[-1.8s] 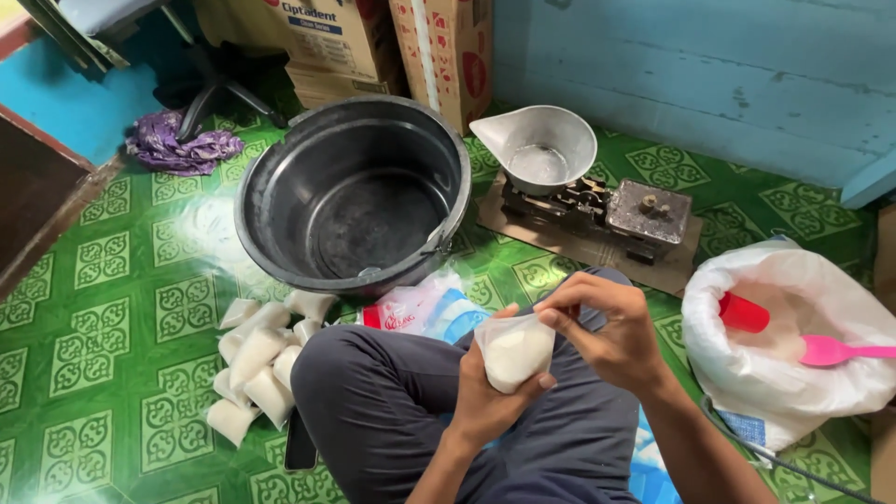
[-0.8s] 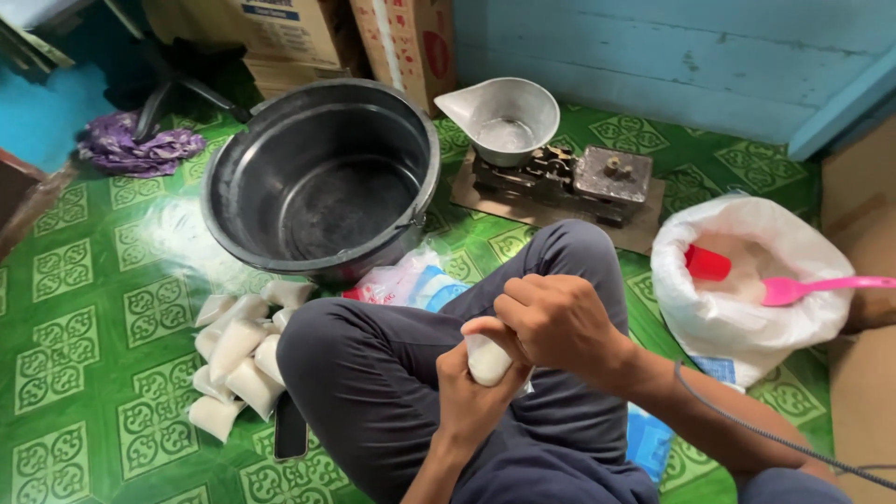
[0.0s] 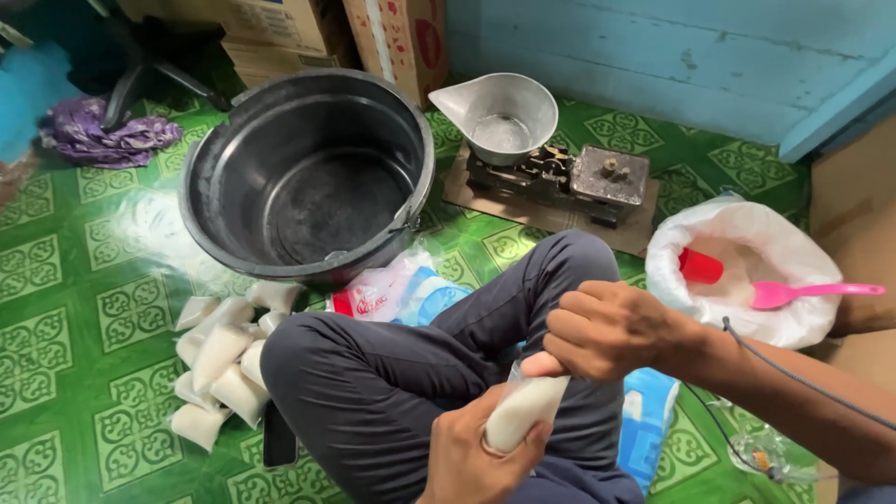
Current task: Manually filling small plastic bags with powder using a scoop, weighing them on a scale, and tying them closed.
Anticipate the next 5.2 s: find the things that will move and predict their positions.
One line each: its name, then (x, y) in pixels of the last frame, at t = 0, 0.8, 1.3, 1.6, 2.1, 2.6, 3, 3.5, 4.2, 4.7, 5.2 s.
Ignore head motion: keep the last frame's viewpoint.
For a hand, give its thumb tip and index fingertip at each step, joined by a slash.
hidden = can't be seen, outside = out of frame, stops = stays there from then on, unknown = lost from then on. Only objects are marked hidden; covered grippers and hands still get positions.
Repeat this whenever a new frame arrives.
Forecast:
small clear plastic bag of white powder: (524, 409) (474, 231) (496, 166) (520, 200) (500, 210) (480, 185) (482, 182) (488, 193) (489, 203) (524, 225) (574, 220)
left hand: (541, 432)/(534, 399) (494, 242)/(474, 217) (494, 170)/(477, 114) (468, 165)/(465, 102) (494, 198)/(497, 176) (501, 198)/(497, 178) (505, 201)/(500, 179) (498, 197)/(499, 184) (506, 220)/(503, 208) (533, 247)/(534, 227) (582, 239)/(592, 201)
right hand: (519, 357)/(576, 346) (568, 228)/(562, 192) (519, 210)/(498, 191) (509, 234)/(482, 234) (499, 240)/(483, 240) (539, 148)/(517, 150) (504, 167)/(503, 153) (503, 132)/(502, 105) (484, 156)/(523, 171) (526, 192)/(579, 196) (576, 212)/(601, 223)

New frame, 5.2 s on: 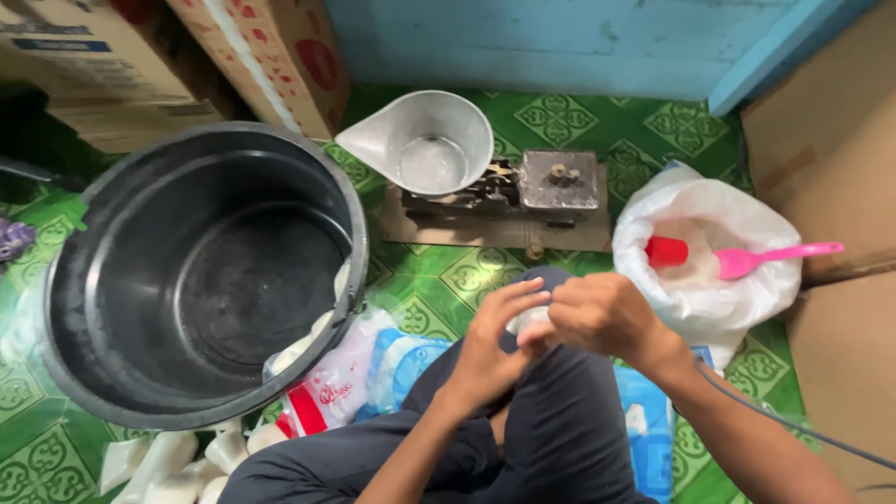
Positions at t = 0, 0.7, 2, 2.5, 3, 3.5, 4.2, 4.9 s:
small clear plastic bag of white powder: (532, 322) (579, 303) (584, 303) (577, 309) (584, 311) (565, 305) (574, 329) (584, 345)
left hand: (547, 339)/(548, 294) (567, 300)/(566, 300) (573, 325)/(548, 295) (549, 325)/(538, 316) (569, 325)/(552, 307) (552, 316)/(544, 311) (547, 322)/(546, 315) (556, 329)/(557, 330)
right hand: (533, 316)/(565, 320) (612, 281)/(596, 270) (600, 291)/(602, 292) (603, 297)/(605, 296) (584, 337)/(574, 272) (586, 341)/(583, 297) (601, 326)/(604, 318) (608, 331)/(603, 331)

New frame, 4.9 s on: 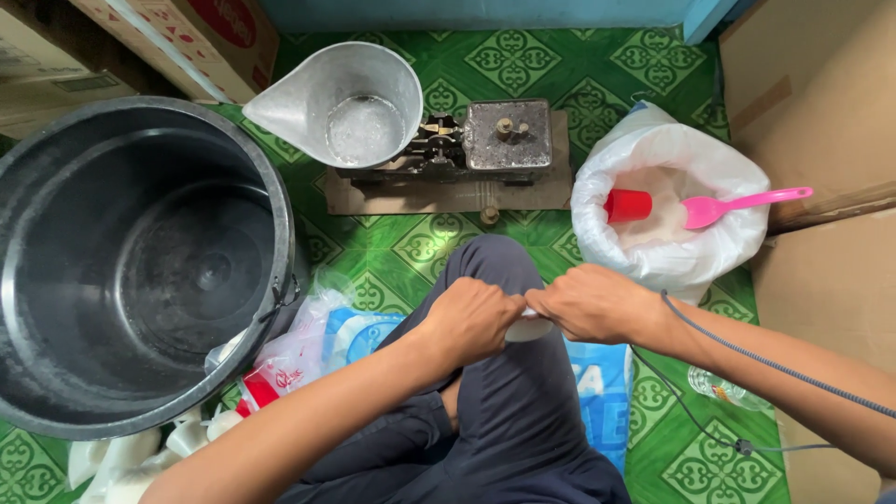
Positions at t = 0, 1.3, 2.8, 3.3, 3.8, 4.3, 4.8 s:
left hand: (496, 311)/(500, 311) (494, 307)/(495, 303) (504, 321)/(511, 352) (516, 319)/(528, 352) (515, 322)/(531, 349) (516, 343)/(525, 368) (510, 343)/(514, 366)
right hand: (554, 309)/(550, 307) (539, 309)/(542, 301) (523, 318)/(545, 333) (530, 316)/(549, 341) (527, 320)/(540, 350) (535, 335)/(536, 361) (535, 345)/(528, 362)

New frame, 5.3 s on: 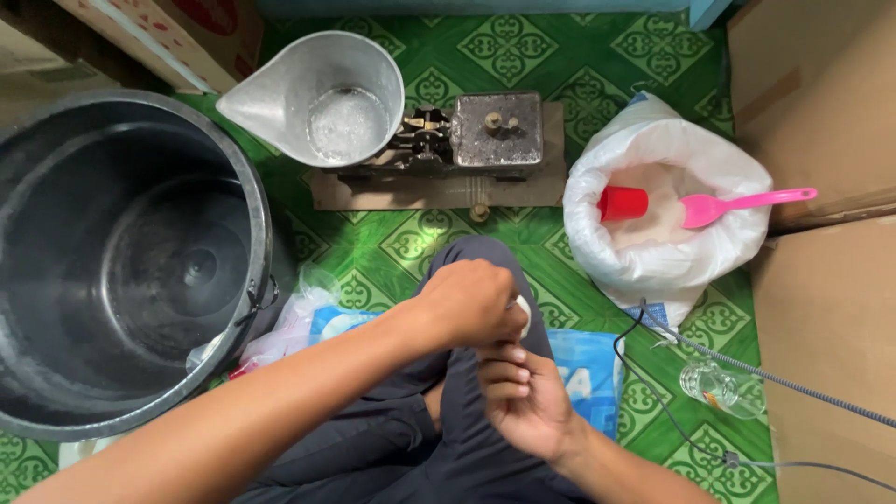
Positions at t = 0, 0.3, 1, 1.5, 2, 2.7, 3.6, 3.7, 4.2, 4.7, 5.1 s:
small clear plastic bag of white powder: (522, 315) (528, 342) (560, 503) (466, 483) (453, 378) (514, 437) (494, 292) (494, 292) (488, 288) (488, 226) (512, 342)
left hand: (510, 316)/(486, 319) (523, 322)/(532, 309) outside (416, 483)/(399, 471) (428, 378)/(415, 385) (492, 406)/(479, 439) (490, 305)/(502, 314) (488, 300)/(499, 311) (488, 283)/(483, 304) (465, 275)/(456, 278) (429, 341)/(411, 346)
right hand: (513, 352)/(515, 342) (502, 388)/(515, 385) (481, 440)/(482, 431) (465, 381)/(447, 404) (501, 330)/(483, 322) (541, 414)/(541, 419) (514, 297)/(517, 314) (511, 294)/(512, 311) (500, 288)/(498, 304) (479, 294)/(487, 307) (436, 308)/(437, 306)

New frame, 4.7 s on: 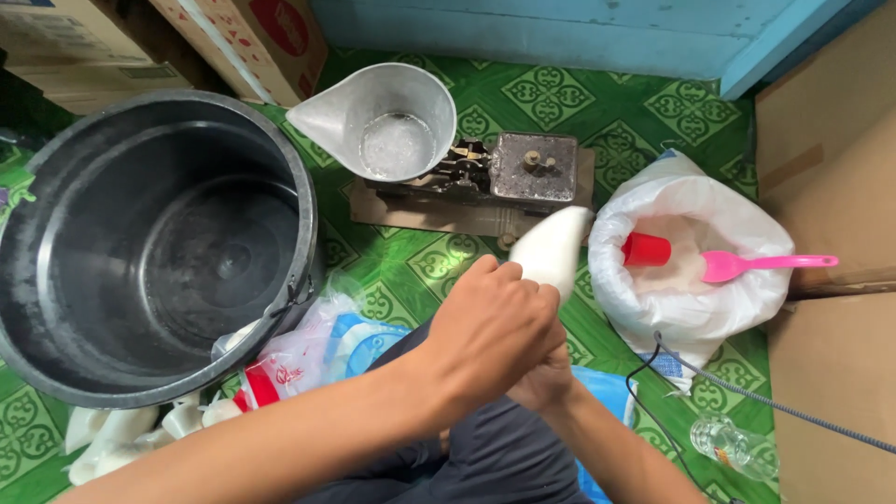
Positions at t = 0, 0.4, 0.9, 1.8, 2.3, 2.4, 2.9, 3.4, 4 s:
small clear plastic bag of white powder: (549, 256) (572, 358) (519, 318) (524, 313) (526, 317) stops
left hand: (524, 296)/(516, 298) (503, 344)/(482, 347) (507, 317)/(489, 325) (509, 298)/(527, 314) (508, 306)/(529, 319) (509, 305)/(528, 318) (516, 322)/(525, 314) (528, 320)/(520, 299) (528, 325)/(524, 314)
right hand: (530, 317)/(535, 330) (498, 321)/(500, 319) (536, 315)/(553, 326) (556, 295)/(561, 325) (555, 302)/(563, 330) (548, 303)/(556, 331) (544, 320)/(531, 324) (540, 315)/(549, 285) (537, 317)/(540, 308)

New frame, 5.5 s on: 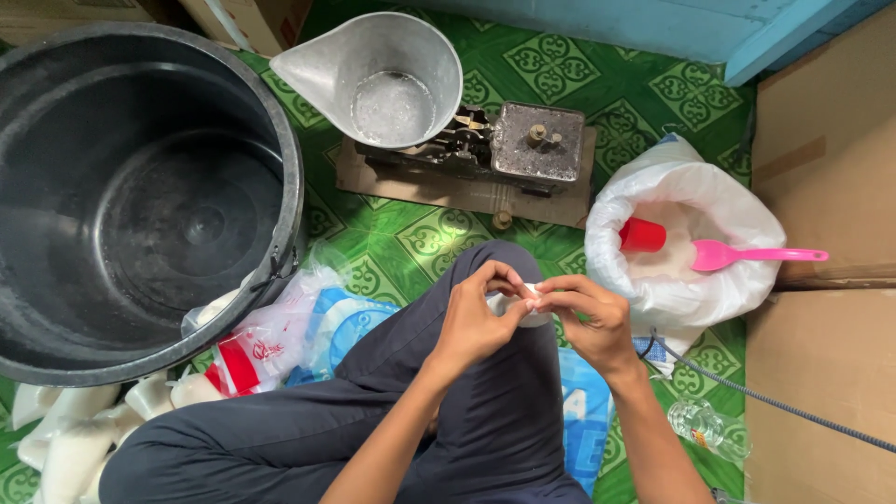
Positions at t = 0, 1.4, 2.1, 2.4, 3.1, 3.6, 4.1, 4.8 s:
left hand: (529, 308)/(517, 290) (541, 310)/(533, 295) (512, 293)/(501, 306) (510, 293)/(497, 302) (530, 315)/(530, 294) (529, 303)/(532, 300) (531, 298)/(528, 311) (547, 294)/(540, 301)
right hand: (539, 294)/(536, 307) (535, 295)/(542, 310) (544, 297)/(551, 308) (543, 288)/(551, 300) (533, 308)/(539, 290) (540, 296)/(556, 301) (550, 289)/(564, 298) (543, 290)/(557, 313)

